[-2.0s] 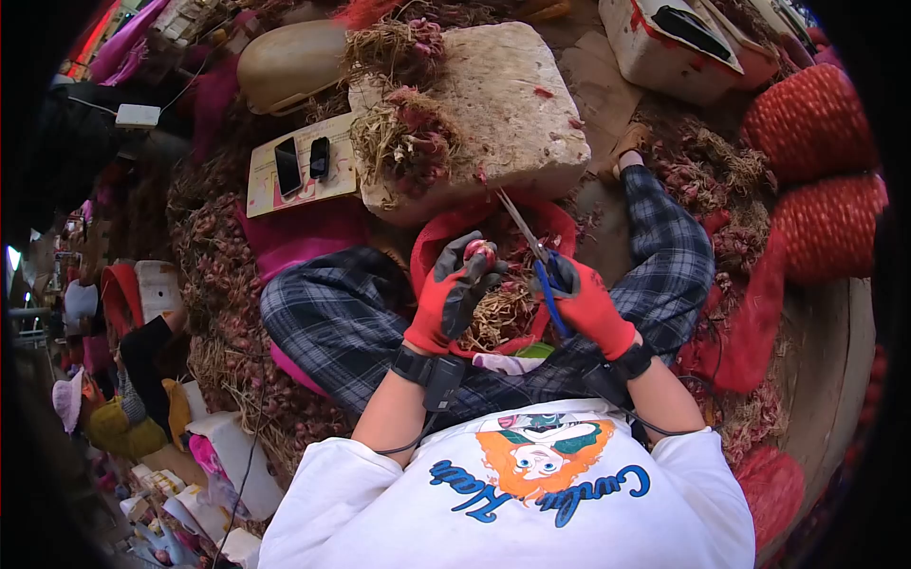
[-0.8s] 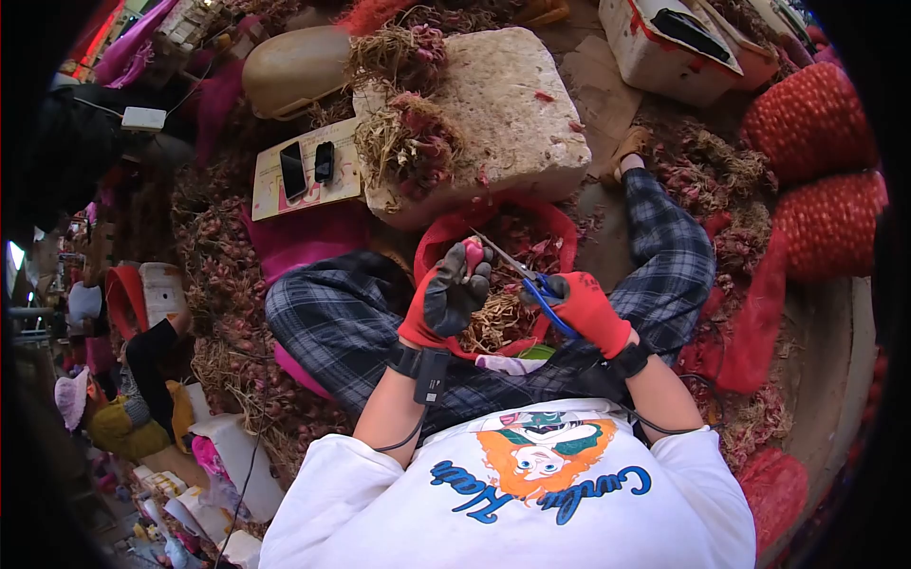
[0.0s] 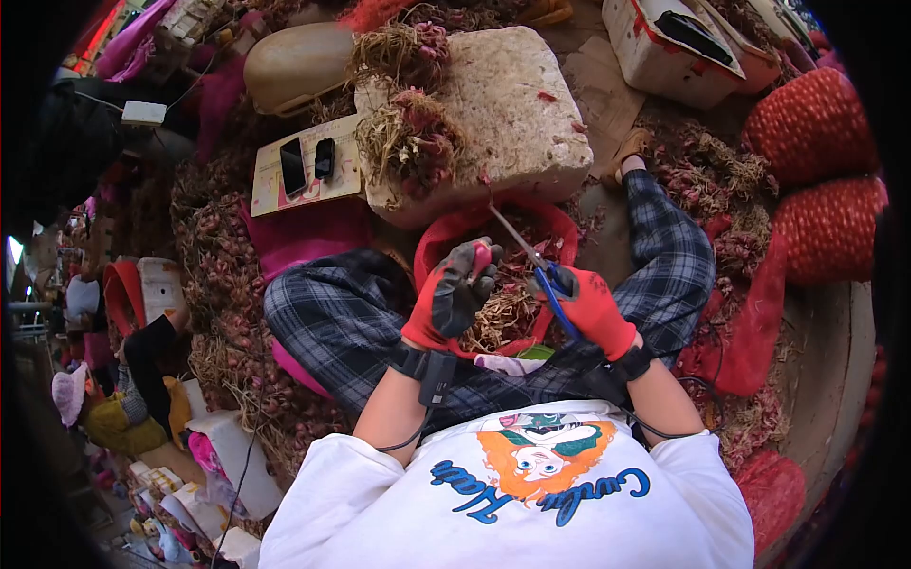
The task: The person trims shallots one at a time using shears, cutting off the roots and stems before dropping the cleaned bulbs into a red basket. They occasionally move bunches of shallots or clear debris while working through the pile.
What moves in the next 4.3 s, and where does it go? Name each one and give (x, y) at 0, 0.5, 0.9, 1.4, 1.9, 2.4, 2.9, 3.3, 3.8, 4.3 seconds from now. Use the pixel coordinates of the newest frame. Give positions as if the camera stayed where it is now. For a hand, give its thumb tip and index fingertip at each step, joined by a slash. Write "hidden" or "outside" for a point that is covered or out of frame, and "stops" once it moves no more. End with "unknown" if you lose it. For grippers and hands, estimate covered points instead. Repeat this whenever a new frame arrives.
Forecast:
blue-handled shears: (537, 262) (536, 230) (519, 225) (539, 217) (528, 235) (539, 237) (539, 239) (477, 198) (431, 172) (444, 186)
small handful of peeled shallots: (481, 257) (497, 262) (494, 279) (491, 268) (250, 273) hidden hidden hidden hidden hidden
small shallot cluster with roots: hidden hidden hidden hidden hidden hidden hidden (391, 153) (379, 155) (362, 171)
left hand: (467, 248)/(485, 243) (506, 285)/(498, 238) (512, 290)/(503, 253) (503, 287)/(492, 247) (259, 277)/(240, 252) (255, 276)/(249, 265) (434, 118)/(405, 90) (376, 158)/(382, 153) (369, 147)/(371, 147) (343, 178)/(347, 160)
right hand: (538, 294)/(543, 280) (530, 263)/(514, 265) (507, 269)/(508, 249) (527, 261)/(527, 247) (528, 269)/(530, 261) (540, 268)/(552, 245) (544, 269)/(555, 245) (487, 218)/(482, 234) (441, 179)/(435, 205) (460, 184)/(447, 225)

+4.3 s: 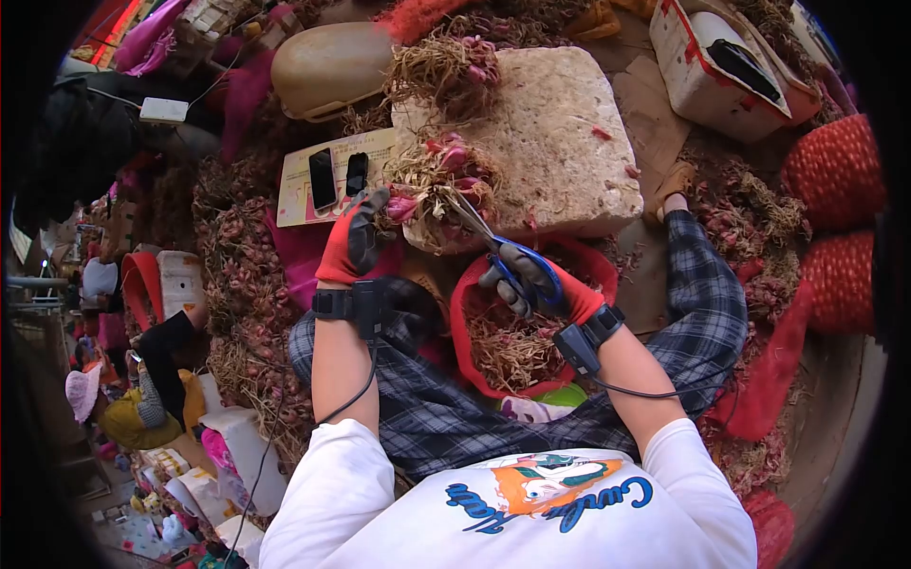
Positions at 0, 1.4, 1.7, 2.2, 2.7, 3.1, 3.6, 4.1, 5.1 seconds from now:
blue-handled shears: (492, 243) (588, 278) (590, 282) (591, 278) (599, 285) (567, 301) (594, 269) (597, 258) (579, 271)
small shallot cluster with roots: (400, 208) (557, 332) (553, 328) (548, 316) (553, 318) (549, 318) (548, 317) (550, 345) (543, 330)
left hand: (379, 215)/(384, 193) (550, 336)/(557, 311) (544, 329)/(557, 312) (538, 323)/(549, 294) (538, 323)/(555, 297) (547, 325)/(556, 299) (543, 329)/(552, 301) (532, 358)/(560, 315) (541, 319)/(550, 294)
right hand: (511, 246)/(491, 284) (579, 321)/(571, 306) (579, 320)/(568, 309) (578, 328)/(573, 303) (573, 342)/(579, 305) (565, 339)/(568, 307) (572, 316)/(574, 291) (585, 302)/(581, 285) (562, 332)/(557, 302)

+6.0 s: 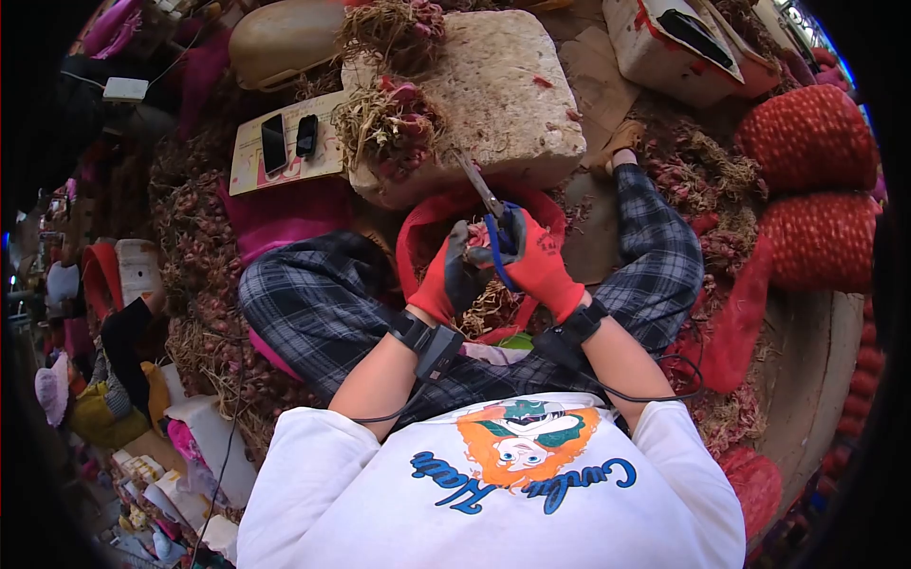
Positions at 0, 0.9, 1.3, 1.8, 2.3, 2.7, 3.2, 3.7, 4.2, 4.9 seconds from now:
blue-handled shears: (494, 208) (487, 199) (537, 173) (526, 175) (495, 230) (539, 206) (540, 181) (522, 93) (505, 182) (519, 191)
small shallot cluster with roots: (478, 240) (484, 245) (482, 234) (487, 251) (490, 263) (478, 236) (451, 215) (441, 214) (467, 233) (472, 229)
left hand: (471, 224)/(487, 228) (473, 231)/(486, 236) (471, 225)/(496, 249) (478, 234)/(497, 260) (490, 254)/(493, 251) (470, 225)/(476, 233) (429, 203)/(458, 199) (418, 206)/(433, 195) (460, 225)/(469, 212) (451, 216)/(467, 205)
right hand: (481, 257)/(496, 219) (499, 247)/(495, 215) (517, 220)/(513, 204) (513, 239)/(504, 214) (502, 269)/(499, 247) (520, 245)/(514, 238) (522, 199)/(514, 191) (504, 130)/(510, 113) (492, 232)/(486, 218) (505, 219)/(493, 219)

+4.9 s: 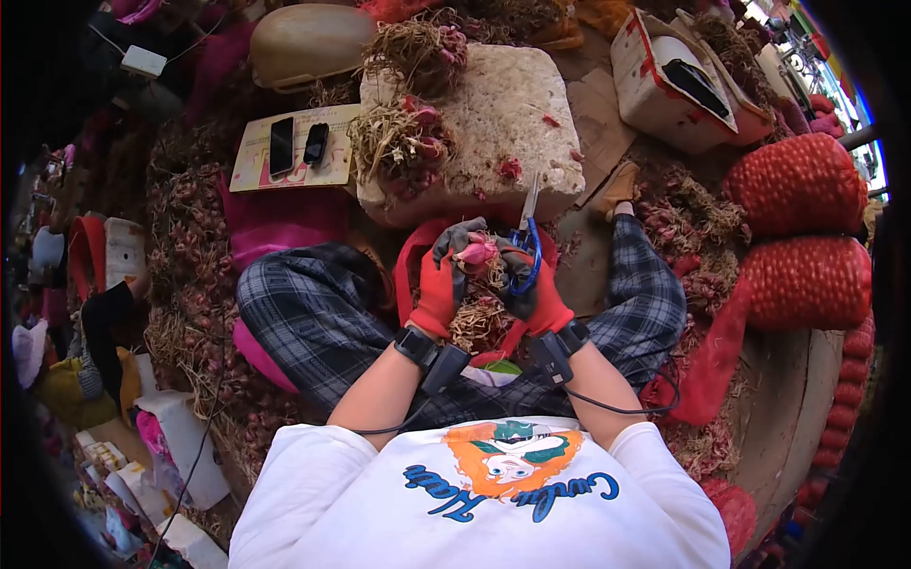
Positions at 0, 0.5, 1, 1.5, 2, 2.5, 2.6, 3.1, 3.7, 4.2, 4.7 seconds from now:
blue-handled shears: (525, 222) (553, 215) (546, 226) (555, 229) (551, 234) (531, 263) (533, 283) (519, 288) (523, 301) (520, 298) (539, 301)
small shallot cluster with roots: (478, 253) (500, 254) (494, 261) (495, 259) (513, 265) (470, 262) (468, 258) (483, 266) (489, 282) (491, 281) (489, 253)
left hand: (463, 239)/(477, 230) (496, 258)/(499, 230) (504, 283)/(501, 237) (506, 276)/(499, 230) (505, 272)/(508, 254) (457, 241)/(468, 258) (453, 240)/(465, 254) (471, 251)/(485, 253) (475, 266)/(490, 272) (480, 271)/(491, 273) (485, 263)/(485, 239)
right hand: (509, 246)/(497, 246) (513, 258)/(515, 240) (518, 258)/(519, 248) (524, 264)/(519, 246) (529, 267)/(537, 245) (519, 295)/(534, 269) (524, 313)/(543, 286) (514, 315)/(533, 295) (523, 322)/(534, 315) (513, 320)/(527, 312) (533, 327)/(547, 316)

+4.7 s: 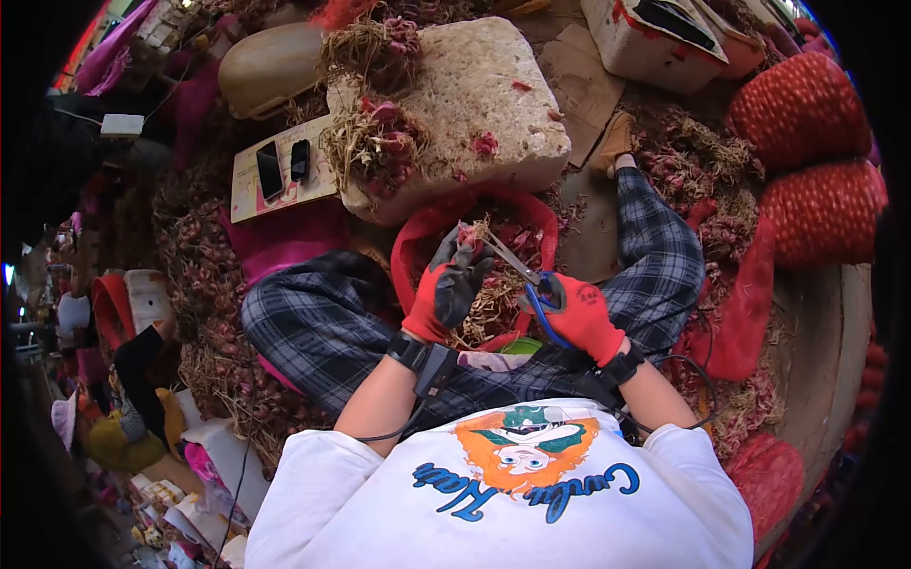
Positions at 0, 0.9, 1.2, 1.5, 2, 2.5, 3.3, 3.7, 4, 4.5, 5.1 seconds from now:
blue-handled shears: (531, 277) (531, 217) (520, 207) (512, 210) (500, 274) (523, 274) (546, 246) (526, 225) (505, 233) (495, 231) (525, 204)
small shallot cluster with roots: (470, 236) (490, 260) (482, 253) (463, 254) (442, 240) (460, 248) (445, 264) (429, 290) (425, 291) (464, 270) (459, 246)
left hand: (465, 247)/(464, 223) (487, 276)/(494, 246) (474, 254)/(472, 235) (443, 234)/(461, 248) (433, 234)/(446, 230) (452, 238)/(428, 200) (426, 270)/(443, 199) (427, 263)/(442, 265) (423, 258)/(435, 267) (452, 239)/(465, 216) (442, 230)/(467, 227)
right hand: (527, 306)/(543, 291) (527, 260)/(519, 254) (497, 249)/(494, 237) (503, 244)/(496, 243) (501, 306)/(510, 290) (524, 308)/(526, 292) (538, 285)/(539, 277) (516, 277)/(509, 261) (495, 284)/(491, 264) (471, 278)/(478, 243) (508, 244)/(509, 232)

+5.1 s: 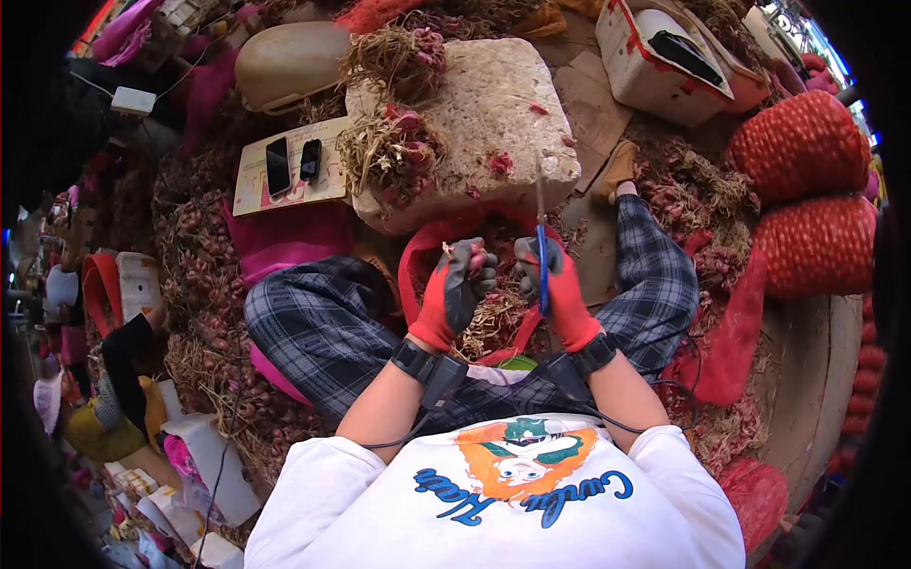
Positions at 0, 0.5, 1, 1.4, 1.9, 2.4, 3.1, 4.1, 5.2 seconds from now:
blue-handled shears: (541, 225) (515, 214) (527, 278) (535, 277) (535, 280) (534, 282) (508, 233) (534, 223) (522, 229)
small shallot cluster with roots: (474, 260) (480, 262) (465, 242) (471, 248) (468, 251) (477, 254) (480, 279) (491, 264) (488, 275)
left hand: (460, 243)/(482, 242) (477, 254)/(486, 247) (452, 240)/(463, 229) (460, 244)/(467, 231) (459, 246)/(465, 234) (463, 248)/(472, 235) (461, 253)/(486, 263) (479, 254)/(493, 248) (476, 252)/(497, 260)
right hand: (522, 262)/(523, 250) (494, 250)/(501, 226) (526, 307)/(541, 286) (536, 304)/(545, 285) (544, 308)/(556, 288) (534, 305)/(550, 292) (496, 271)/(497, 245) (522, 258)/(525, 240) (504, 269)/(506, 255)

